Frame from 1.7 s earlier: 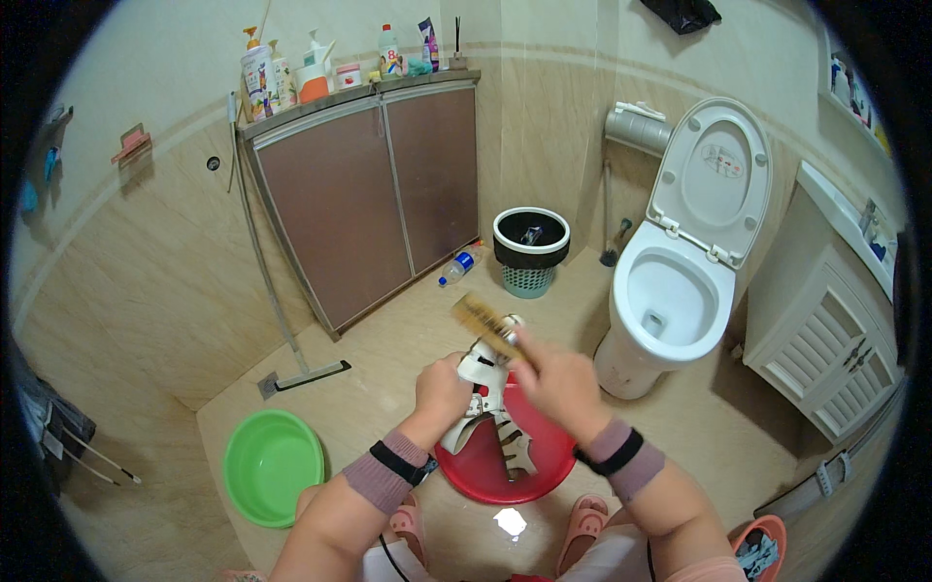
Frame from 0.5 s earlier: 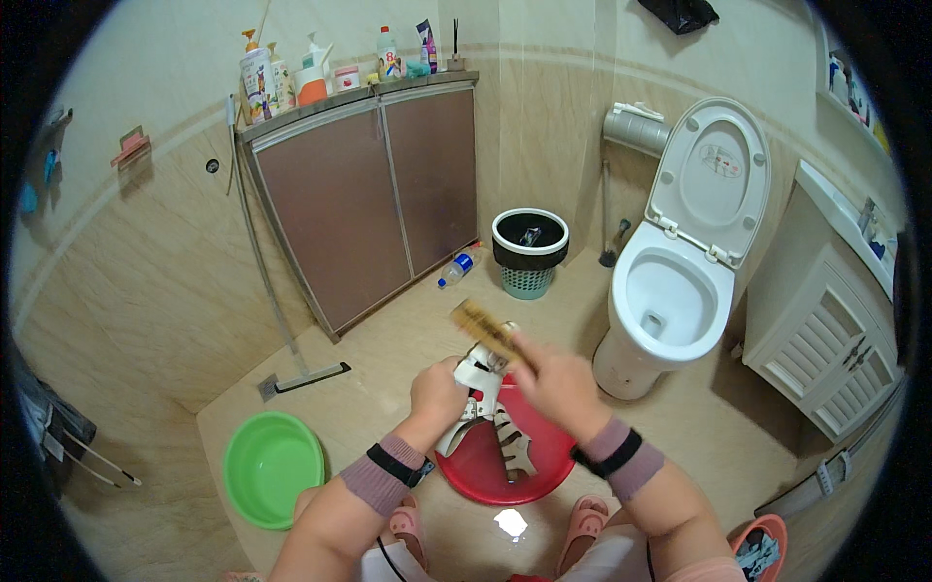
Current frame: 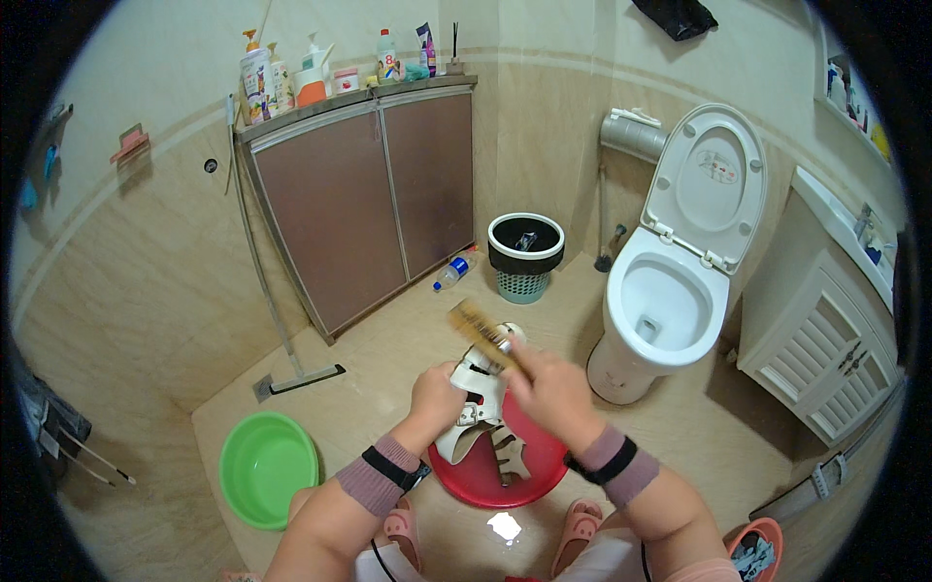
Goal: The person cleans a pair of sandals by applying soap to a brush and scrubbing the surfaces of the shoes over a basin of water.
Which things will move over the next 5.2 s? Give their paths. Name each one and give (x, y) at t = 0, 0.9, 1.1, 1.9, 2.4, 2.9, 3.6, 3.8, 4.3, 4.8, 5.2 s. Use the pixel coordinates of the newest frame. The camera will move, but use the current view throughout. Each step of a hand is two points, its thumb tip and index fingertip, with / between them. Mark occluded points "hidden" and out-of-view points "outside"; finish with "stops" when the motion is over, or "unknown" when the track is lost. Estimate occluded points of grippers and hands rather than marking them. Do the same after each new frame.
wooden scrub brush: (485, 336) (479, 336) (522, 312) (526, 319) (506, 326) (478, 334) (458, 354) (463, 350) (488, 334) (496, 326) (486, 337)
left hand: (461, 385)/(468, 371) (477, 385)/(483, 370) (478, 385)/(483, 368) (471, 383)/(474, 356) (474, 362)/(472, 350) (464, 361)/(466, 358) (461, 369)/(457, 360) (457, 370)/(455, 358) (469, 371)/(466, 357) (465, 371)/(463, 355) (457, 375)/(460, 351)
right hand: (525, 365)/(529, 334) (514, 368)/(519, 332) (531, 351)/(539, 317) (541, 344)/(537, 338) (523, 356)/(522, 343) (500, 380)/(506, 336) (495, 388)/(495, 351) (501, 385)/(502, 348) (504, 375)/(507, 342) (509, 370)/(511, 340) (507, 378)/(511, 346)

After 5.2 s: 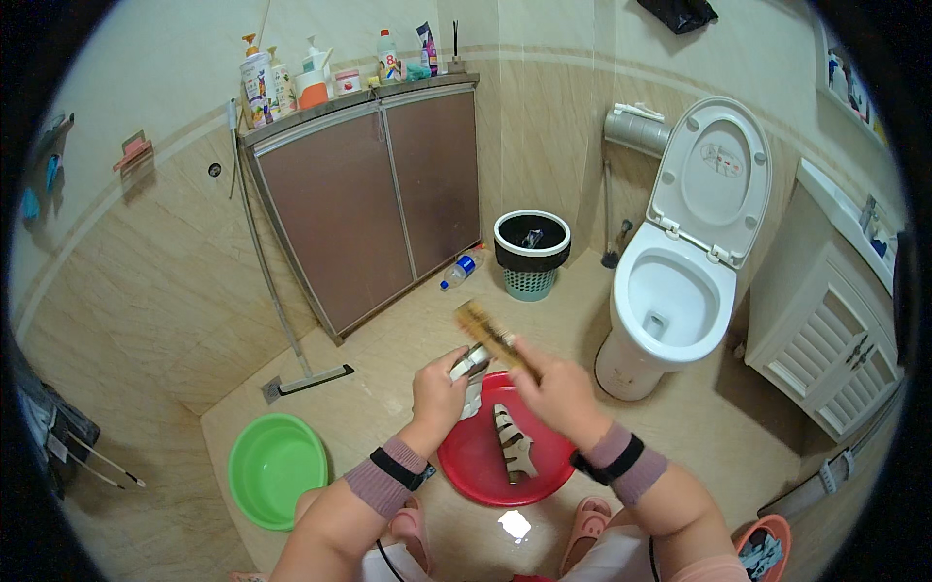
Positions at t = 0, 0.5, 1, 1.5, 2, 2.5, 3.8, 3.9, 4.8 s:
wooden scrub brush: (491, 336) (502, 328) (459, 356) (503, 327) (501, 324) (462, 353) (502, 324) (500, 325) (493, 321)
left hand: (463, 375)/(465, 351) (463, 375)/(465, 351) (461, 377)/(463, 357) (469, 371)/(467, 354) (467, 371)/(465, 351) (462, 377)/(464, 350) (460, 366)/(458, 347) (463, 362)/(462, 348) (450, 354)/(452, 340)
right hand: (512, 377)/(516, 345) (512, 374)/(516, 342) (495, 388)/(494, 354) (513, 370)/(513, 340) (514, 365)/(515, 339) (500, 380)/(500, 345) (517, 361)/(520, 335) (524, 355)/(522, 335) (511, 361)/(510, 339)

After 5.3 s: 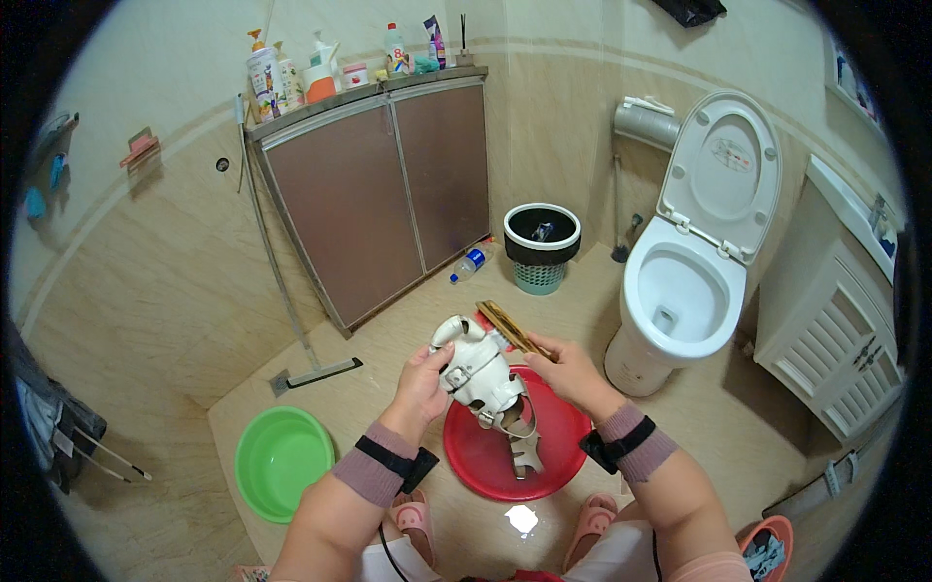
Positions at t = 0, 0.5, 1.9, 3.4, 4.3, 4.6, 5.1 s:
white buckled sandal: (482, 374) (463, 343) (493, 366) (497, 372) (498, 375) (498, 376) (499, 368)
wooden scrub brush: (511, 330) (528, 323) (508, 322) (509, 333) (499, 341) (500, 340) (476, 351)
left hand: (449, 343)/(457, 334) (404, 321)/(424, 317) (501, 389)/(497, 347) (485, 387)/(494, 354) (486, 383)/(490, 360) (485, 379)/(489, 361) (478, 385)/(484, 359)
right hand: (524, 359)/(526, 340) (534, 363)/(542, 331) (522, 362)/(527, 327) (519, 372)/(524, 341) (509, 375)/(513, 345) (513, 373)/(518, 345) (506, 380)/(510, 348)

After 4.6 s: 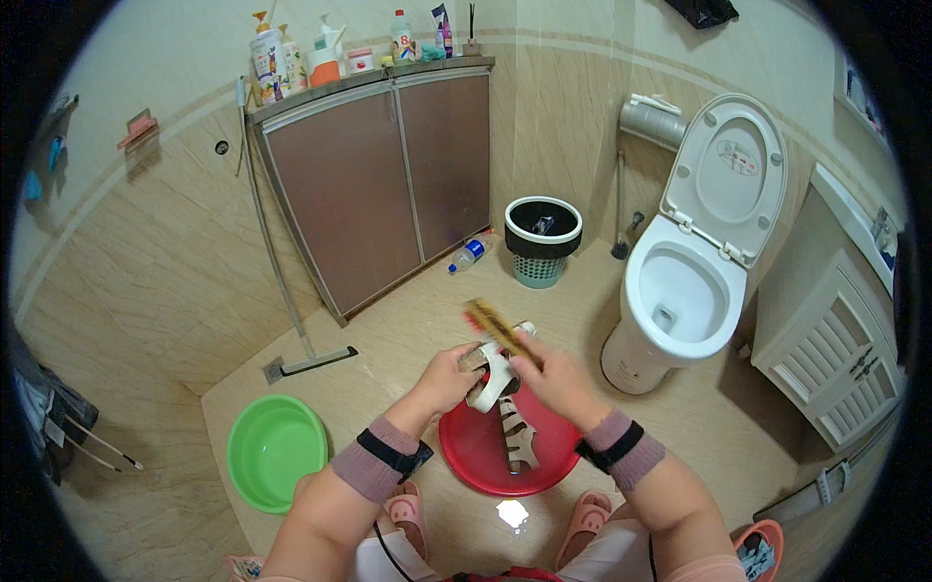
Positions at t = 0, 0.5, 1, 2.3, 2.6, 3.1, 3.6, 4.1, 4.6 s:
white buckled sandal: (495, 370) (497, 361) (498, 363) (493, 372) (495, 365) (490, 361) (491, 351) (494, 345) (471, 317)
wooden scrub brush: (499, 333) (474, 344) (519, 321) (492, 334) (480, 337) (492, 328) (513, 318) (487, 333) (508, 311)
left hand: (482, 372)/(486, 354) (475, 378)/(481, 351) (479, 370)/(485, 346) (470, 371)/(478, 348) (470, 375)/(478, 350) (474, 368)/(475, 348) (468, 354)/(469, 346) (463, 354)/(470, 347) (446, 333)/(468, 328)
right hand: (512, 367)/(518, 339) (505, 374)/(509, 341) (523, 359)/(528, 330) (514, 357)/(522, 334) (504, 366)/(509, 338) (504, 368)/(507, 341) (529, 349)/(534, 326) (500, 376)/(503, 344) (529, 347)/(533, 316)

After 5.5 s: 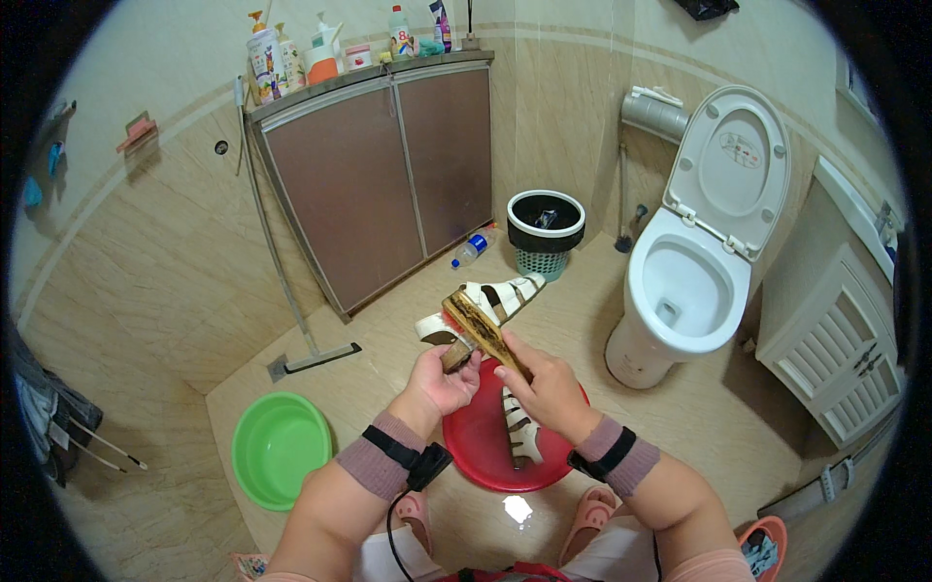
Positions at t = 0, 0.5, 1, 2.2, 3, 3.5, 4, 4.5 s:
white buckled sandal: (482, 310) (481, 319) (471, 316) (483, 334) (443, 418) (461, 419) (453, 413) (469, 420)
wooden scrub brush: (482, 330) (514, 309) (513, 308) (555, 302) (494, 406) (469, 411) (464, 409) (472, 415)
left hand: (450, 342)/(471, 337) (452, 348)/(474, 341) (446, 347)/(468, 340) (444, 365)/(472, 358) (427, 446)/(440, 436) (433, 440)/(446, 435) (438, 428)/(441, 434) (452, 422)/(460, 431)
right hand: (510, 364)/(515, 324) (524, 350)/(529, 313) (522, 349)/(527, 314) (543, 332)/(543, 325) (504, 441)/(505, 422) (471, 437)/(481, 415) stops

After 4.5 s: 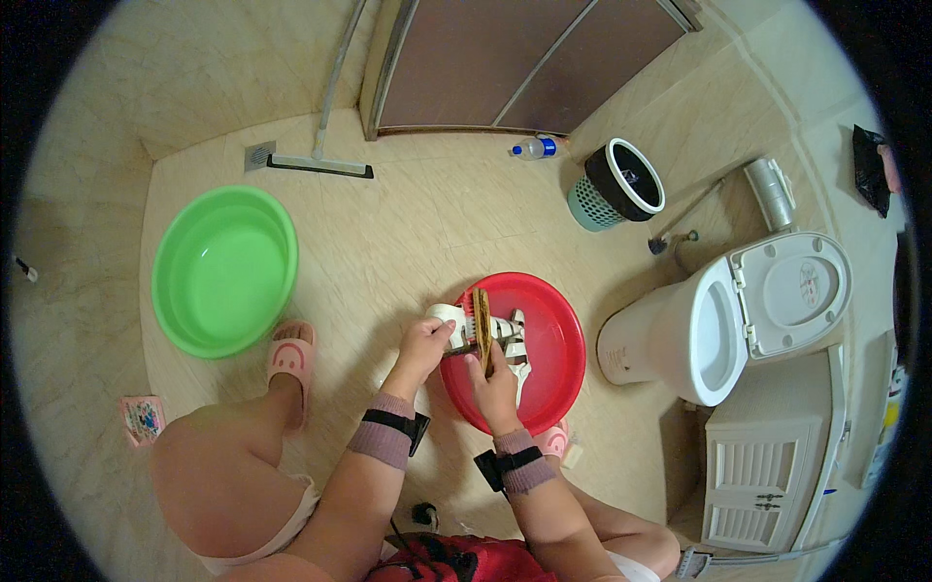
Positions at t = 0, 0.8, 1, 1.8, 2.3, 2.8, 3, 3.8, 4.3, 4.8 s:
white buckled sandal: (469, 329) (512, 295) (554, 287) (608, 239) (609, 242) (613, 247) (616, 247) (613, 255) (608, 247) (614, 242)
wooden scrub brush: (481, 327) (492, 309) (593, 269) (645, 239) (637, 229) (635, 221) (607, 233) (596, 245) (595, 235) (601, 237)
left hand: (450, 322)/(451, 335) (455, 281)/(480, 276) (499, 263)/(529, 256) (567, 152)/(583, 185) (574, 149)/(587, 186) (568, 150)/(582, 192) (563, 150)/(580, 186) (539, 158)/(571, 197) (544, 162)/(564, 195) (549, 159)/(571, 188)
right hand: (470, 357)/(489, 338) (500, 353)/(525, 321) (584, 311)/(602, 288) (626, 300)/(649, 260) (615, 291)/(644, 253) (617, 279)/(641, 244) (603, 292)/(633, 251) (593, 306)/(624, 259) (594, 297)/(625, 251) (611, 293)/(637, 254)

